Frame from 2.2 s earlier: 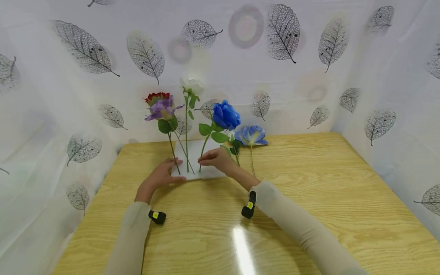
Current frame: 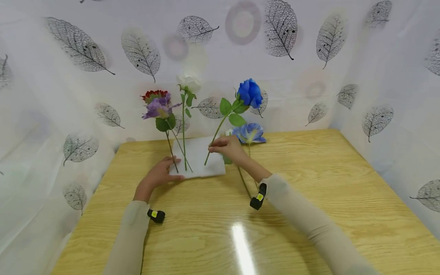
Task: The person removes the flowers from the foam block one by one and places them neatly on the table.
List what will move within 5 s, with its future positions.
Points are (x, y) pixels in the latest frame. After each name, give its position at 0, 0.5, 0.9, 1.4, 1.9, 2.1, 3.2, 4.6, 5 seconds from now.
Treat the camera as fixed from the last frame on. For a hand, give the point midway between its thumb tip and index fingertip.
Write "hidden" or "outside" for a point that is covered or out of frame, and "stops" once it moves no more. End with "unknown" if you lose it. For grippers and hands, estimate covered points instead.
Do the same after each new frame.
dark blue rose: (230, 113) (238, 104) (257, 109) (272, 122) (274, 133) (272, 136) (269, 148) stops
right hand: (208, 148) (225, 145) (247, 147) (269, 156) (276, 165) (276, 168) (274, 174) (270, 175) (270, 173)

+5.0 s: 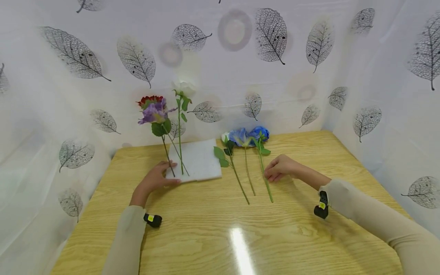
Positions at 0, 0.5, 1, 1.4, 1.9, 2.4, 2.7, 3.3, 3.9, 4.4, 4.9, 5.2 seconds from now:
purple flower: (168, 134) (168, 134) (168, 134) (168, 134) (168, 134) (168, 134) (168, 134) (169, 133) (168, 134) (170, 132) (171, 128) (177, 127)
right hand: (265, 174) (254, 160) (223, 152) (201, 155) (188, 156) (181, 157) (180, 159) (180, 161) (180, 162) (180, 159) (184, 156) (191, 157)

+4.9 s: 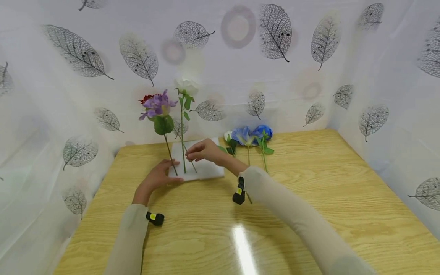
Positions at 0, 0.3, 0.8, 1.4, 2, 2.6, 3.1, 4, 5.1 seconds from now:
purple flower: (174, 127) (179, 125) (194, 126) (225, 123) (252, 119) (274, 124) (287, 133) (290, 146) (289, 149)
right hand: (187, 155) (194, 156) (210, 157) (234, 153) (256, 147) (278, 150) (291, 156) (296, 166) (293, 167)

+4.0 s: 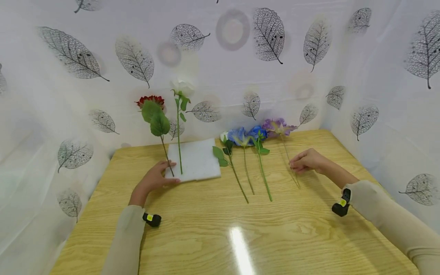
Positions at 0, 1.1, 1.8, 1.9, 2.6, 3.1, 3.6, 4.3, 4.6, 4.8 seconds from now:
right hand: (291, 165) (288, 167) (288, 161) (286, 159) (244, 146) (206, 146) (186, 152) (180, 162) stops

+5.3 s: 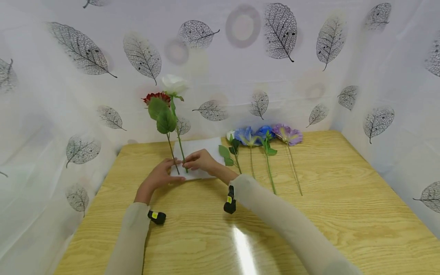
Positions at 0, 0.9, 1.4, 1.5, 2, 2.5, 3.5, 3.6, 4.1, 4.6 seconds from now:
large white rose: (175, 115) (172, 114) (174, 112) (175, 111) (174, 115) (188, 116) (237, 119) (243, 120) (276, 120) (300, 125)
right hand: (183, 164) (182, 164) (181, 161) (181, 161) (188, 163) (204, 164) (252, 163) (258, 163) (288, 163) (312, 168)

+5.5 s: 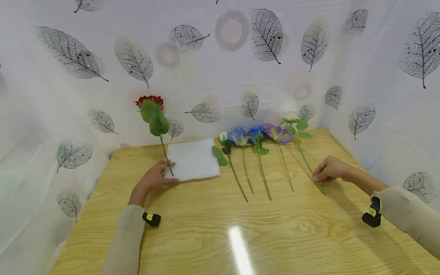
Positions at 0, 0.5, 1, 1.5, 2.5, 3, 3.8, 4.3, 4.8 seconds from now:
large white rose: (297, 142) (295, 147) (294, 151) (294, 153) (291, 150) stops
right hand: (314, 179) (315, 182) (313, 183) (311, 180) (283, 161) (239, 152) (180, 154) (171, 156) (167, 158)

